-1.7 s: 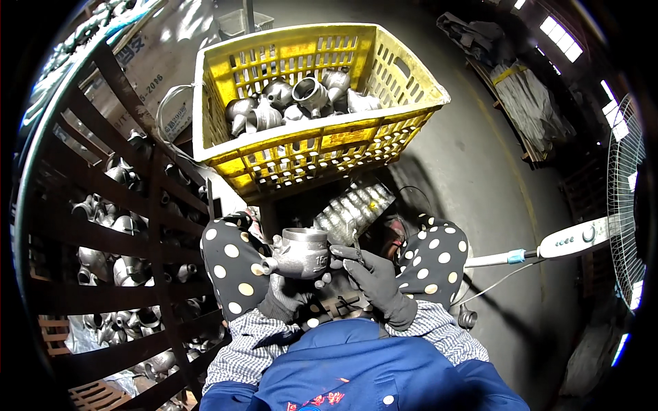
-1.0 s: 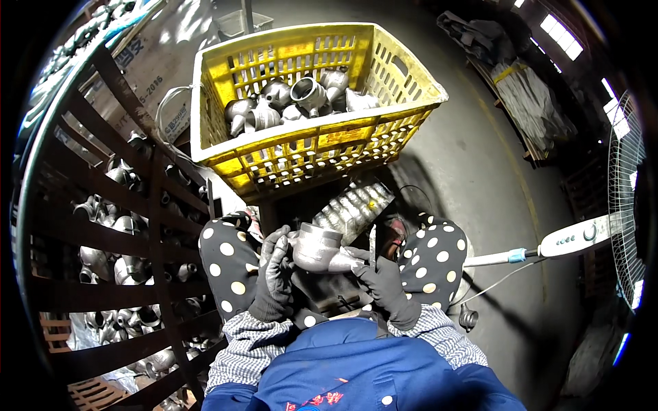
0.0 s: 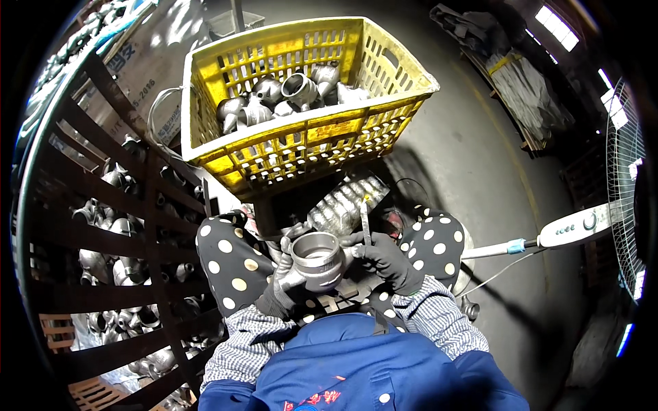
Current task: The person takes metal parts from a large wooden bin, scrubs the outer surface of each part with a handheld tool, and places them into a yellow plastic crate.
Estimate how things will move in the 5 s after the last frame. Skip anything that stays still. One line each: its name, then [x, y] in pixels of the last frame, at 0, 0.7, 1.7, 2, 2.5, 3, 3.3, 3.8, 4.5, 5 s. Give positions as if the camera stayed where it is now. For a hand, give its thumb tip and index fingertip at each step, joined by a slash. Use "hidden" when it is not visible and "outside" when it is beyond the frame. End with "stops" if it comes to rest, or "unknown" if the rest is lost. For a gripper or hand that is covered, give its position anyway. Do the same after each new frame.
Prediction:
silver cast metal valve body: [318, 260] [297, 251] [296, 252] [296, 252] [301, 255] [311, 260] stops
thin metal hand file: [366, 224] [325, 262] [323, 261] [322, 261] [325, 260] [332, 238] [330, 255] [329, 251] [333, 243] [338, 260]
left hand: [286, 232]/[317, 222] [284, 230]/[323, 223] [271, 244]/[312, 236] [264, 240]/[307, 230] [265, 237]/[312, 229] [276, 237]/[312, 233] [291, 246]/[316, 239] [288, 246]/[318, 244] [283, 241]/[315, 237] [277, 243]/[316, 243]
right hand: [354, 250]/[343, 242] [350, 281]/[336, 258] [352, 282]/[332, 257] [353, 282]/[333, 257] [348, 279]/[335, 257] [332, 267]/[329, 233] [321, 269]/[325, 251] [322, 270]/[316, 243] [328, 251]/[322, 238] [343, 278]/[316, 256]

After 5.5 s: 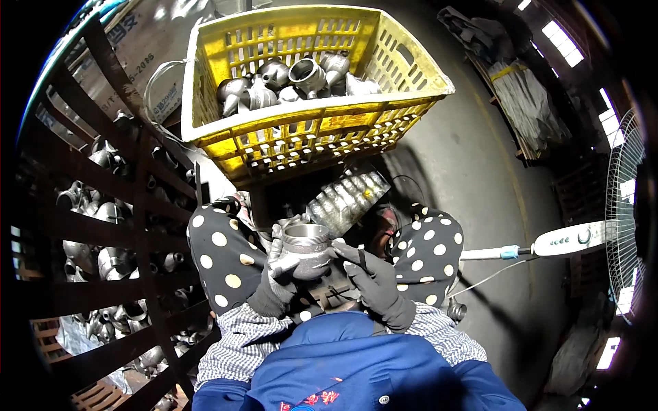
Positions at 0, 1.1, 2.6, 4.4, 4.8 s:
silver cast metal valve body: [306, 251] [311, 256] [327, 243] [256, 163] hidden
thin metal hand file: [362, 259] [365, 228] [382, 227] [365, 242] [352, 243]
left hand: [269, 230]/[307, 222] [293, 225]/[321, 215] [291, 244]/[295, 233] [209, 134]/[197, 108] unknown
right hand: [348, 272]/[335, 248] [356, 247]/[348, 240] [373, 242]/[357, 243] [363, 252]/[345, 271] [344, 262]/[332, 274]

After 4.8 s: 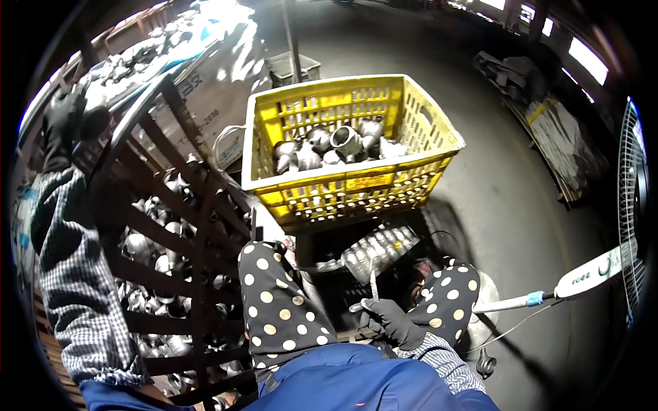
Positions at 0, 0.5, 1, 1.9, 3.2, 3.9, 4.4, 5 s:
silver cast metal valve body: hidden hidden [291, 186] [345, 283] [328, 285] [323, 283] [317, 281] [318, 282]
thin metal hand file: [373, 286] [362, 291] [366, 290] [401, 270] [359, 293] [365, 291] [340, 292] [336, 296]
left hand: [95, 134]/[92, 132] [243, 115]/[247, 110] [282, 189]/[281, 187] [311, 287]/[315, 270] [306, 265]/[333, 262] [300, 267]/[331, 265] [297, 273]/[331, 275] [302, 270]/[334, 270]
right hand: [364, 301]/[353, 311] [359, 303]/[349, 311] [358, 301]/[349, 307] [381, 281]/[370, 281] [344, 308]/[341, 295] [354, 305]/[354, 285] [354, 312]/[350, 291] [353, 313]/[346, 296]

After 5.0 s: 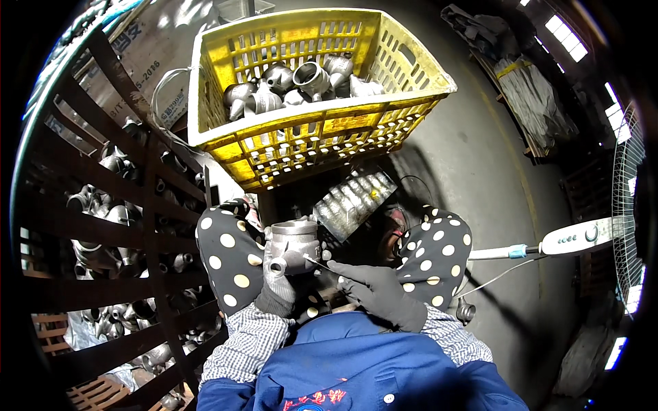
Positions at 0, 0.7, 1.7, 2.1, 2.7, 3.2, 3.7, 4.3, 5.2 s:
silver cast metal valve body: [293, 247] [295, 247] [302, 249] [306, 250] [309, 253] [304, 247] [299, 246] [300, 244] [319, 237]
thin metal hand file: [321, 264] [323, 257] [326, 231] [326, 221] [331, 229] [344, 242] [327, 285] [333, 259] [368, 231]
left hand: [273, 235]/[310, 229] [266, 235]/[303, 225] [284, 232]/[311, 230] [284, 234]/[312, 229] [282, 232]/[308, 226] [287, 240]/[320, 234] [280, 240]/[308, 231] [269, 229]/[305, 223] [287, 234]/[286, 215]
right hand: [343, 282]/[333, 263] [347, 274]/[333, 252] [319, 260]/[326, 222] [320, 247]/[328, 229] [323, 255]/[329, 231] [345, 265]/[335, 242] [334, 278]/[316, 252] [337, 273]/[326, 250] [353, 251]/[348, 240]

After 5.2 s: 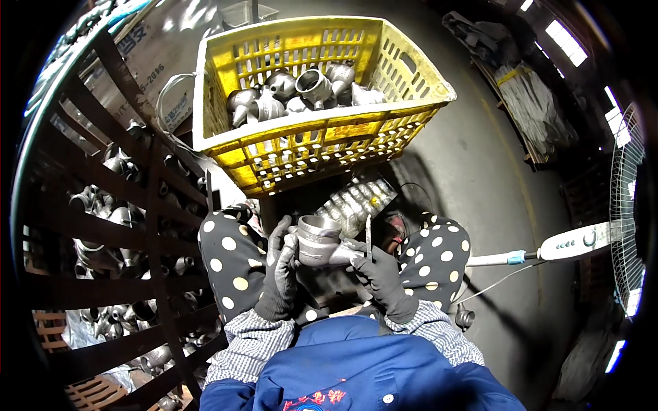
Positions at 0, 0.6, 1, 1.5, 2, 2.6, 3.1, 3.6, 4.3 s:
silver cast metal valve body: [320, 242] [332, 244] [322, 255] [313, 250] [312, 251] [313, 252] [313, 251] [320, 256] [322, 261]
thin metal hand file: [368, 237] [380, 231] [372, 233] [338, 254] [331, 251] [331, 258] [333, 252] [348, 236] [345, 242]
left hand: [288, 239]/[287, 221] [303, 251]/[291, 220] [314, 269]/[313, 247] [316, 266]/[300, 228] [318, 266]/[298, 229] [320, 267]/[298, 227] [319, 267]/[295, 228] [321, 275]/[307, 234] [323, 281]/[312, 245]
right hand: [352, 257]/[347, 246] [366, 250]/[359, 242] [362, 254]/[351, 249] [358, 271]/[353, 246] [356, 272]/[345, 250] [351, 275]/[344, 253] [353, 274]/[347, 253] [347, 264]/[348, 233] [337, 267]/[331, 252]

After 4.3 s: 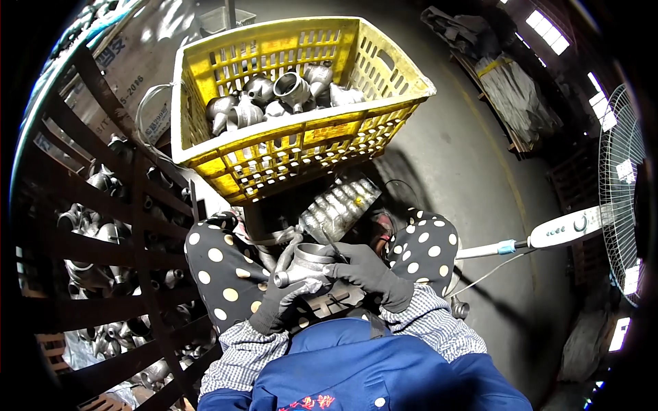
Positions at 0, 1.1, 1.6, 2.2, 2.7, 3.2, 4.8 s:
thin metal hand file: [331, 245] [327, 267] [320, 270] [322, 273] [338, 265] [334, 257] [350, 245]
left hand: [313, 285]/[299, 250] [300, 275]/[296, 239] [298, 277]/[295, 241] [301, 281]/[296, 245] [301, 288]/[301, 261] [305, 284]/[305, 261] [261, 248]/[283, 228]
right hand: [325, 271]/[318, 256] [352, 285]/[341, 262] [357, 288]/[338, 270] [361, 287]/[341, 269] [335, 281]/[331, 257] [331, 279]/[326, 263] [343, 266]/[336, 260]

